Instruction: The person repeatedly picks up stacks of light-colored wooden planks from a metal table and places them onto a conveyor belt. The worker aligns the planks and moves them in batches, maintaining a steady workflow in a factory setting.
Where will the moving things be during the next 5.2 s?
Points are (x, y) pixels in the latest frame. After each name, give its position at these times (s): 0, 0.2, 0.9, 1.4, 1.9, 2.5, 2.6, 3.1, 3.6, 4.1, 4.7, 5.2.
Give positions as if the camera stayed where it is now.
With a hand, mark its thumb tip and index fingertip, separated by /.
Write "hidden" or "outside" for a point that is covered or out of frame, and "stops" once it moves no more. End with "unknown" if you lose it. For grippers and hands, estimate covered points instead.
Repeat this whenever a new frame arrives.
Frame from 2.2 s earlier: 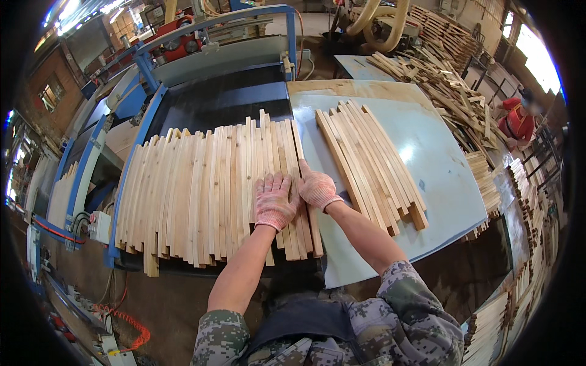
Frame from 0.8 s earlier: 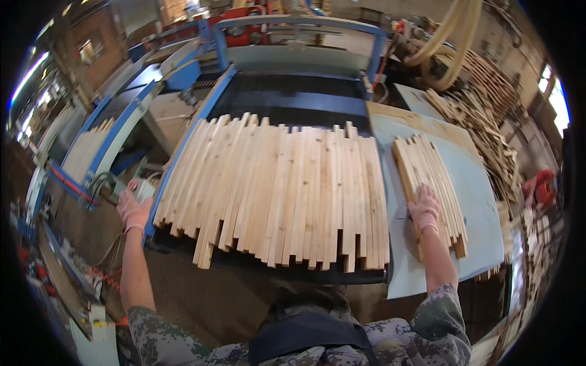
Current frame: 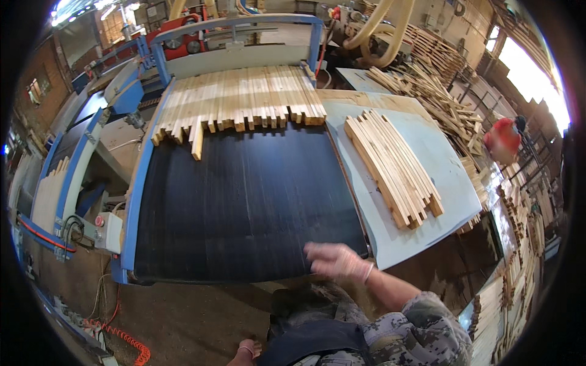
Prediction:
left hand: (254, 341)/(261, 341) (260, 327)/(263, 330) (299, 296)/(296, 303) (363, 280)/(352, 282) (401, 275)/(391, 275) (449, 277)/(447, 277) (451, 278)/(449, 278) (483, 276)/(474, 279) (484, 280)/(476, 282) (472, 288)/(464, 288) (473, 293)/(466, 292) (477, 289)/(470, 287)
right hand: (315, 268)/(307, 250) (333, 304)/(333, 293) (371, 344)/(371, 346) (385, 350)/(380, 350) (389, 353)/(389, 353) (461, 347)/(457, 357) (462, 347)/(458, 357) (465, 348)/(460, 352) (467, 341)/(464, 347) (457, 346)/(456, 346) (464, 341)/(458, 342) (471, 336)/(463, 337)

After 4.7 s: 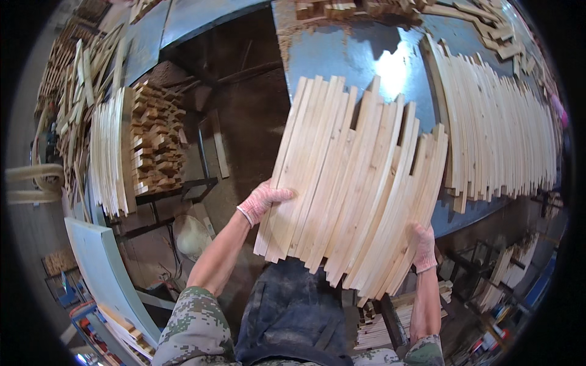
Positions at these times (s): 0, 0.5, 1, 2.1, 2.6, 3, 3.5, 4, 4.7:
small bundle of wooden planks: (126, 331) (126, 331) (126, 331) (126, 331) (137, 335) (147, 333) (145, 337) (139, 337) (139, 340)
large batch of wooden planks: (353, 188) (319, 209) (162, 249) (95, 273) (99, 284) (100, 291) (105, 288) (112, 275) (112, 274)
left hand: (294, 194)/(296, 183) (263, 238)/(267, 215) (158, 307)/(151, 271) (108, 302)/(118, 302) (126, 339)/(131, 350) (143, 352)/(151, 361) (141, 353)/(149, 361) (139, 351)/(147, 359) (137, 350)/(146, 359)
right hand: (416, 224)/(414, 213) (408, 243)/(404, 223) (310, 210)/(312, 185) (83, 211)/(86, 208) (77, 244)/(79, 237) (86, 263)/(88, 249) (83, 254)/(82, 237) (84, 240)/(85, 230) (85, 236)/(84, 221)

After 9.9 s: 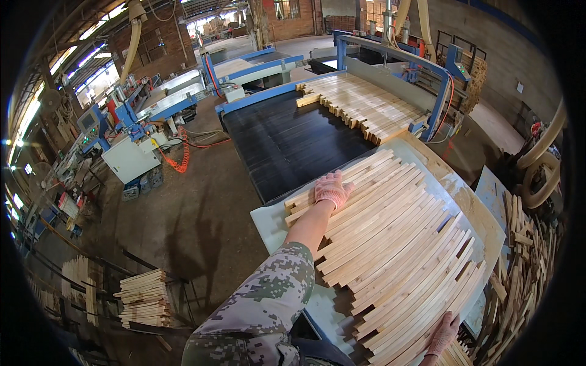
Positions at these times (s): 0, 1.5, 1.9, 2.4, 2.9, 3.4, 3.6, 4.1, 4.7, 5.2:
small bundle of wooden planks: (357, 195) (360, 199) (361, 201) (358, 196) (359, 199) (345, 175) (299, 125) (296, 113) hidden hidden
large batch of wooden planks: (417, 272) (411, 276) (409, 278) (410, 275) (407, 280) (401, 246) (352, 183) (332, 158) (326, 143) (326, 143)
left hand: (352, 183)/(337, 170) (347, 184)/(334, 170) (347, 184)/(334, 170) (347, 183)/(334, 171) (354, 188)/(341, 170) (340, 182)/(328, 164) (319, 170)/(309, 153) (310, 180)/(307, 160) (333, 186)/(342, 186) outside
right hand: (452, 313)/(459, 313) (445, 315)/(454, 315) (446, 314)/(454, 315) (435, 325)/(434, 331) (436, 329)/(432, 339) (419, 292)/(422, 299) (374, 233)/(379, 237) (335, 188)/(343, 188) (299, 288)/(303, 279) outside

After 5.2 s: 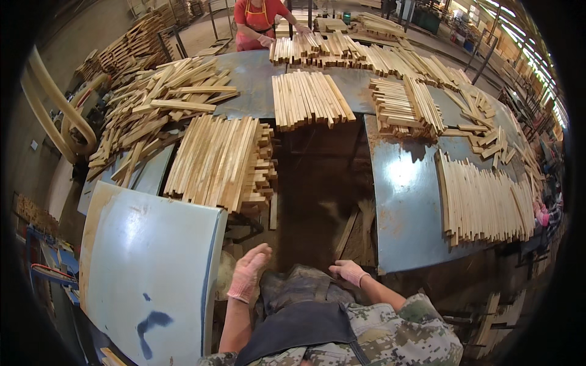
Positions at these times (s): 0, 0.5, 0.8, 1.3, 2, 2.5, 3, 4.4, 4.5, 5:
medium batch of wooden planks: (309, 98) (309, 98) (309, 98) (305, 95) (303, 102) (321, 105) (326, 110) (206, 233) (207, 240) (170, 280)
left hand: (261, 255)/(265, 247) (301, 201)/(304, 202) (304, 147)/(304, 151) (291, 120)/(276, 123) (268, 112)/(257, 114) (297, 111)/(283, 109) (309, 107)/(300, 113) (195, 269)/(193, 283) (195, 275)/(195, 291) (161, 305)/(158, 317)
right hand: (329, 269)/(334, 267) (350, 259)/(354, 260) (359, 211)/(363, 212) (356, 128)/(363, 127) (338, 103)/(342, 98) (351, 116)/(358, 115) (360, 126)/(359, 129) (221, 174)/(215, 180) (218, 181)/(212, 186) (168, 235)/(167, 231)

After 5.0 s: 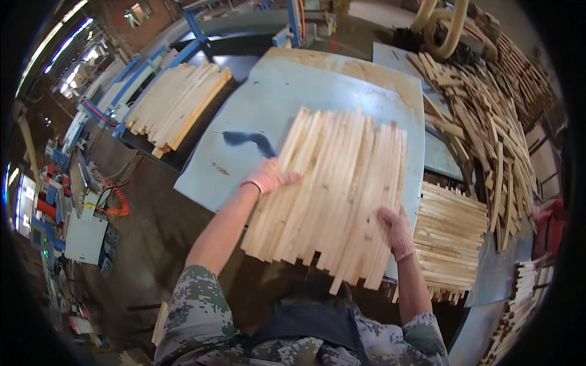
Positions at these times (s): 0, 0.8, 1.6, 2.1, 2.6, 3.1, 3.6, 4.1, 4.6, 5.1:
small bundle of wooden planks: (157, 99) (157, 99) (157, 99) (157, 99) (157, 99) (156, 103) (200, 54) stops
medium batch of wooden planks: (330, 194) (285, 136) (311, 140) (308, 140) (315, 142) (301, 129) stops
handful of wooden planks: hidden (247, 133) (231, 119) (222, 114) (217, 119) stops
single wooden plank: hidden hidden hidden hidden hidden (228, 113) (228, 114) (225, 108) (261, 113) (235, 126)
left hand: (300, 181)/(285, 165) (231, 186)/(232, 150) (227, 127)/(221, 105) (229, 123)/(226, 117) (231, 133)/(235, 130) (144, 122)/(141, 119) (125, 118)/(116, 112) (125, 115)/(117, 108) (140, 145)/(150, 145) (165, 190)/(177, 195)
right hand: (384, 210)/(386, 201) (329, 135)/(346, 140) (338, 137)/(353, 141) (336, 138)/(351, 142) (341, 138)/(355, 142) (242, 117)/(258, 111) (229, 110)/(239, 111) (230, 111)/(242, 100) (265, 134)/(275, 120) (208, 176)/(217, 163)

